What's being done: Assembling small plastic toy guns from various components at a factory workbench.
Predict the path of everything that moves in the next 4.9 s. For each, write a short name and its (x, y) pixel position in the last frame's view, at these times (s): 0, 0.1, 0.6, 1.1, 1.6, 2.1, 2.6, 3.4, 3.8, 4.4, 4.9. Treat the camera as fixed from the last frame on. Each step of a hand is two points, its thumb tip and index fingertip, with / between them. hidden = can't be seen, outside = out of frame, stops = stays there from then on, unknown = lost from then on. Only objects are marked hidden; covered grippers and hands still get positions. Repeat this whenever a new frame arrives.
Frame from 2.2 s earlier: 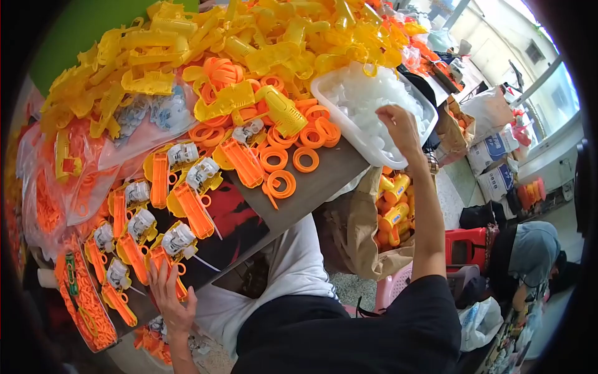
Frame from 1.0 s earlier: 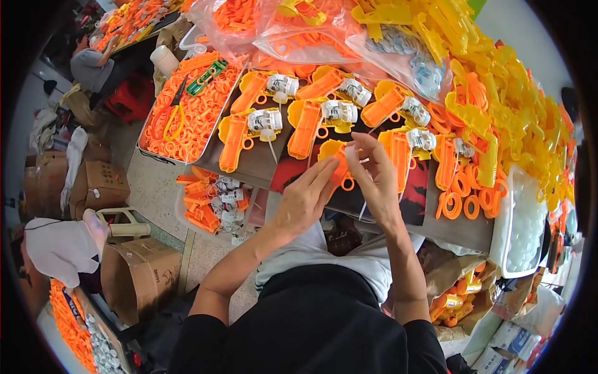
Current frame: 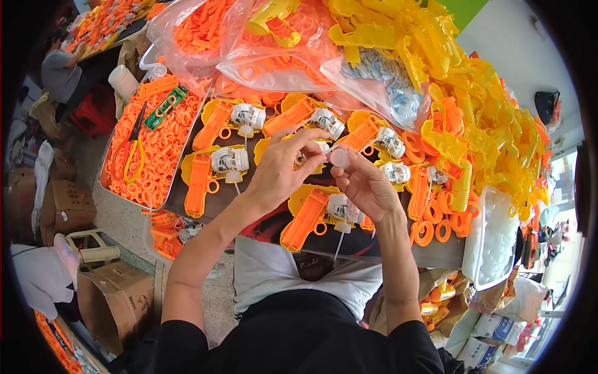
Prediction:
orange and yellow toy gun assembly: (297, 154) (287, 154) (283, 155) (291, 163) (302, 162) (290, 152) (281, 146) (279, 142) (279, 142) (278, 144) (279, 148)
translucent white plastic cap: (340, 158) (341, 154) (345, 155) (317, 153) (302, 161) (288, 168) (286, 176) (305, 164) (305, 162) (303, 168) (303, 168)
left hand: (325, 159)/(324, 148) (325, 159)/(324, 150) (328, 157)/(329, 150) (312, 165)/(315, 144) (302, 152)/(309, 127) (284, 176)/(291, 154) (282, 181)/(287, 164) (291, 171)/(304, 162) (293, 172)/(307, 164) (287, 166)/(292, 154) (264, 191)/(278, 172)
right hand: (355, 153)/(335, 145) (355, 152)/(336, 143) (359, 139)/(340, 157) (317, 146)/(323, 146) (306, 146)/(311, 136) (328, 159)/(332, 155) (298, 152)/(303, 132) (297, 148)/(301, 131) (297, 146)/(301, 129) (295, 150)/(300, 134) (319, 123)/(323, 105)

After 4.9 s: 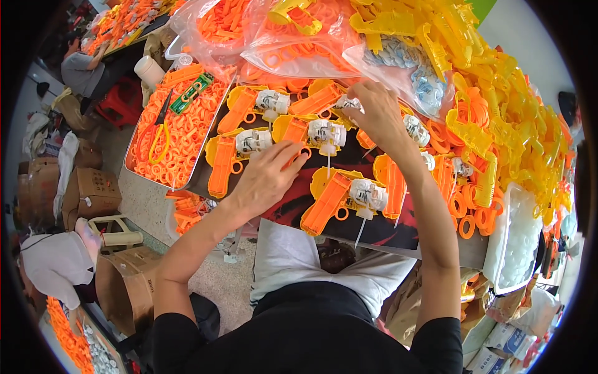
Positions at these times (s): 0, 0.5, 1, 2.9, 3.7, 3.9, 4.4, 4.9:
orange and yellow toy gun assembly: (306, 134) (308, 141) (321, 117) (326, 102) stops
orange and yellow toy gun assembly: (327, 98) (324, 99) (324, 84) (329, 183) (333, 188) (333, 187) (331, 187) (343, 181)
translucent white plastic cap: (328, 149) (328, 149) (341, 132) hidden hidden hidden hidden hidden
left hand: (290, 175)/(304, 157) (278, 190)/(289, 170) (296, 163)/(306, 143) (342, 232)/(354, 206) (337, 232)/(340, 219) (344, 228)/(343, 218) (345, 231)/(343, 223) (346, 228)/(354, 224)
right hand: (346, 110)/(350, 93) (339, 120)/(340, 83) (342, 101)/(343, 74) (361, 191)/(345, 156) (366, 200)/(357, 175) (365, 198)/(356, 174) (363, 201)/(355, 177) (411, 247)/(412, 239)

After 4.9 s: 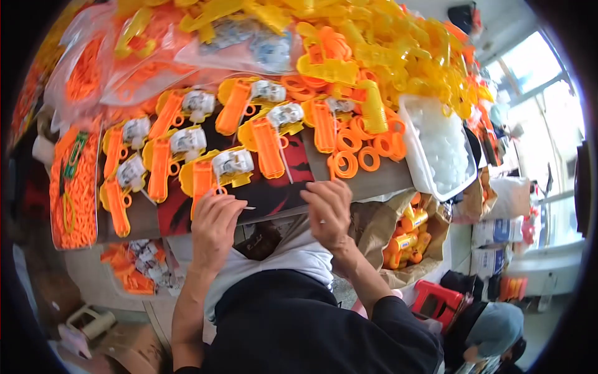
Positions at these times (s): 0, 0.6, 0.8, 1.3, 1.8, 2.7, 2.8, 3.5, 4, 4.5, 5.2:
translucent white plastic cap: hidden hidden hidden (306, 166) (256, 178) (249, 187) (249, 189) (236, 190) (226, 192) (222, 198) (239, 174)
left hand: (240, 211)/(242, 204) (227, 210)/(229, 205) (223, 213)/(224, 209) (240, 184)/(240, 178) (237, 185)/(235, 181) (239, 194)/(237, 187) (240, 194)/(238, 187) (241, 207)/(237, 181) (230, 201)/(229, 177) (226, 203)/(224, 192) (235, 185)/(242, 174)
right hand: (315, 200)/(308, 192) (430, 131)/(431, 127) (415, 117)/(416, 115) (315, 172)/(308, 162) (271, 172)/(255, 162) (262, 181)/(249, 172) (262, 183)/(249, 173) (244, 202)/(243, 192) (264, 178)/(267, 165) (233, 167)/(232, 146) (232, 160)/(229, 143)

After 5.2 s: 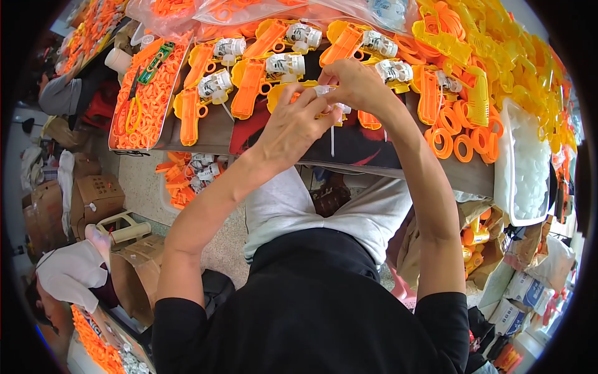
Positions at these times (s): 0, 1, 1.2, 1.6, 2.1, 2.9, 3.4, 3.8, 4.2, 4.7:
orange and yellow toy gun assembly: (301, 96) (301, 96) (301, 96) (300, 97) (300, 96) (300, 102) (294, 102) (282, 110) stops
orange and yellow toy gun assembly: (383, 79) (383, 79) (383, 79) (383, 79) (383, 79) (383, 79) (375, 93) (376, 88) (371, 86) (371, 86)
left hand: (324, 123)/(335, 114) (319, 128)/(340, 117) (320, 128)/(339, 118) (315, 132)/(343, 118) (321, 132)/(342, 121) (304, 134)/(317, 112) (296, 134)/(305, 113) (353, 156)/(376, 146) (358, 147)/(366, 141) (352, 152)/(365, 139)
right hand: (326, 99)/(327, 83) (324, 101)/(327, 84) (324, 102)/(327, 85) (324, 102)/(326, 87) (322, 101)/(324, 86) (341, 114)/(356, 87) (347, 140)/(366, 124) (446, 155)/(454, 149) (506, 140)/(505, 137) (512, 141)/(510, 144)

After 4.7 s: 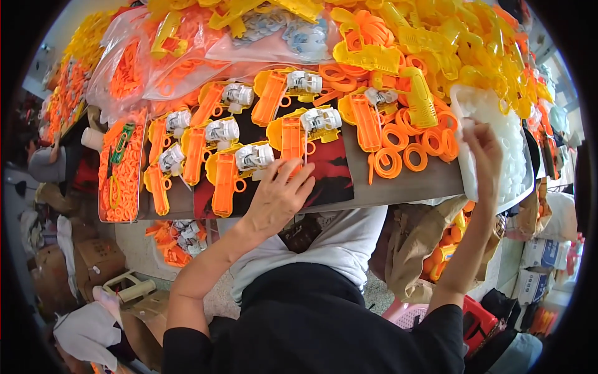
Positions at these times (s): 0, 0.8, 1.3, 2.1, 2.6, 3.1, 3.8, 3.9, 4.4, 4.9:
translucent white plastic cap: (468, 124) (343, 155) (343, 156) (324, 167) (308, 149) (306, 158) (314, 152) (321, 143) (327, 142) (329, 141)
left hand: (299, 194)/(308, 179) (329, 161)/(327, 154) (327, 162)/(327, 156) (323, 174)/(326, 157) (304, 152)/(309, 135) (310, 166)/(309, 153) (312, 158)/(308, 149) (320, 151)/(315, 140) (319, 150)/(326, 140) (319, 153)/(329, 141)
right hand: (467, 131)/(466, 134) (355, 156)/(343, 139) (353, 159)/(343, 141) (333, 171)/(335, 168) (337, 174)/(341, 171) (322, 132)/(322, 112) stops

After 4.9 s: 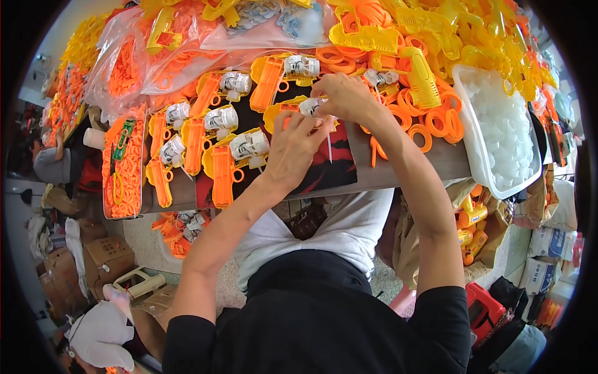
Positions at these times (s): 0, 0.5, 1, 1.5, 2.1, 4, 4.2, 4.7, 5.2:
orange and yellow toy gun assembly: (376, 85) (376, 85) (376, 85) (367, 85) (368, 86) (399, 127) (405, 122) stops
translucent white plastic cap: hidden hidden hidden hidden hidden (501, 129) (469, 160) (418, 160) (414, 165)
bunch of orange plastic rings: (405, 139) (405, 139) (405, 139) (402, 130) (403, 127) (404, 104) stops
left hand: (318, 137)/(328, 124) (307, 141)/(310, 124) (295, 155)/(307, 130) (359, 129)/(381, 104) (365, 128)/(386, 105) (364, 179)/(374, 169) (377, 177)/(390, 167) (409, 157)/(412, 148) (405, 162)/(407, 156)
right hand: (318, 116)/(318, 99) (314, 118)/(313, 99) (389, 141)/(396, 127) (372, 159)/(381, 140) (389, 153)/(389, 140) (498, 132)/(498, 131) (480, 161)/(472, 154) (432, 165)/(417, 145) (428, 169)/(415, 149)

